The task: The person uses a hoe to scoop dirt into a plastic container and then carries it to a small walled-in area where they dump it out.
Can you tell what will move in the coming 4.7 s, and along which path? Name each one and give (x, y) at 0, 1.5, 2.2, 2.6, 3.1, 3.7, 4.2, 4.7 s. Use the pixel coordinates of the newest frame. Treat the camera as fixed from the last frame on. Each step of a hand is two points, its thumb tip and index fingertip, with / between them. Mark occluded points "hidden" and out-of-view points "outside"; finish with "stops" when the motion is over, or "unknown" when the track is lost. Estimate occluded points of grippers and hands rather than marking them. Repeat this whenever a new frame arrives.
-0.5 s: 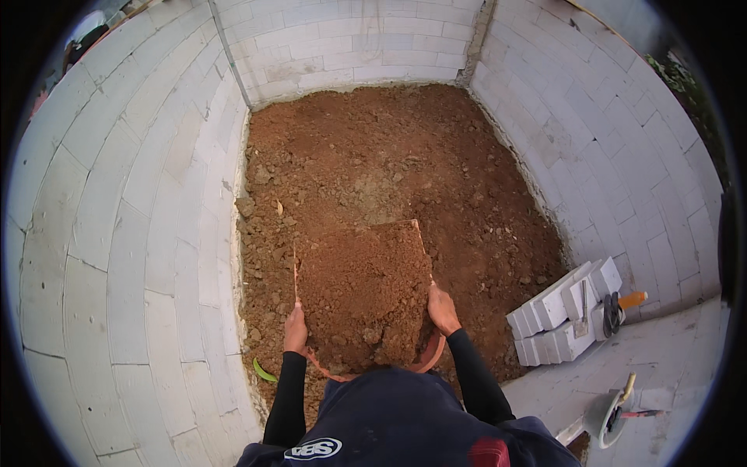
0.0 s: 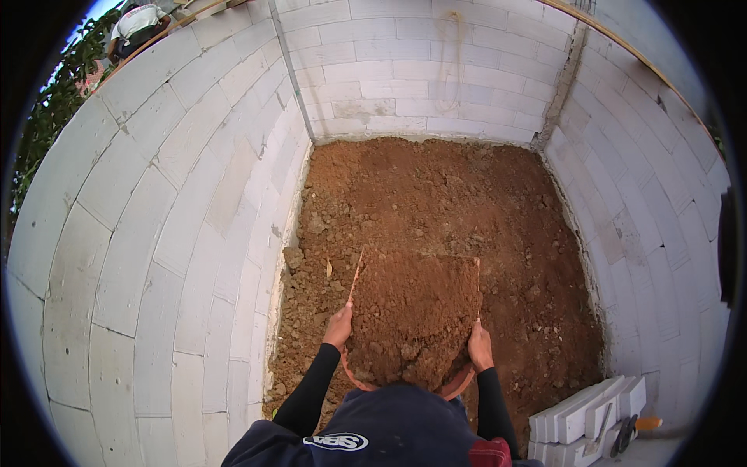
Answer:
orange plastic scoop container: (413, 325) (353, 160) (350, 145) (358, 129) (422, 138) (367, 167) (330, 223) (310, 324)
left hand: (351, 300)/(348, 301) (314, 158)/(316, 169) (317, 153)/(321, 153) (322, 152)/(326, 153) (394, 249)/(402, 247) (456, 267)/(454, 274) (474, 268)/(473, 259) (472, 297)/(472, 299)
right hand: (478, 321)/(472, 338) (377, 141)/(380, 152) (372, 133)/(376, 133) (367, 125)/(373, 129) (422, 137)/(430, 131) (375, 160)/(377, 154) (328, 216)/(328, 212) (303, 315)/(299, 310)

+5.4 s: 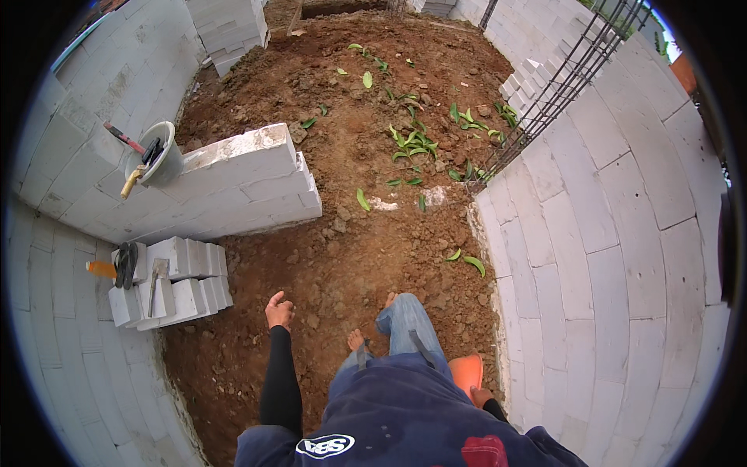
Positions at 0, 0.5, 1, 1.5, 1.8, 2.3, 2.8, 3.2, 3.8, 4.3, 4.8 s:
orange plastic scoop container: (466, 374) (460, 298) (449, 159) (415, 144) (390, 150) (395, 53) outside (290, 21) (300, 21) (324, 10) (330, 20)
left hand: (290, 301)/(283, 294) (309, 244)/(310, 247) (296, 139)/(294, 142) (273, 55)/(268, 63) (300, 46)/(296, 55) (264, 55)/(253, 66) outside/(324, 9) (284, 21)/(288, 26) (294, 21)/(300, 23) (323, 9)/(329, 13) (325, 18)/(336, 22)
right hand: (471, 385)/(475, 392) (471, 297)/(473, 305) (459, 157)/(467, 170) (423, 139)/(430, 156) (401, 143)/(407, 159) (394, 52)/(398, 56) (337, 0)/(337, 1) (367, 5)/(370, 6) (401, 54)/(401, 57) outside (401, 8)/(402, 9)

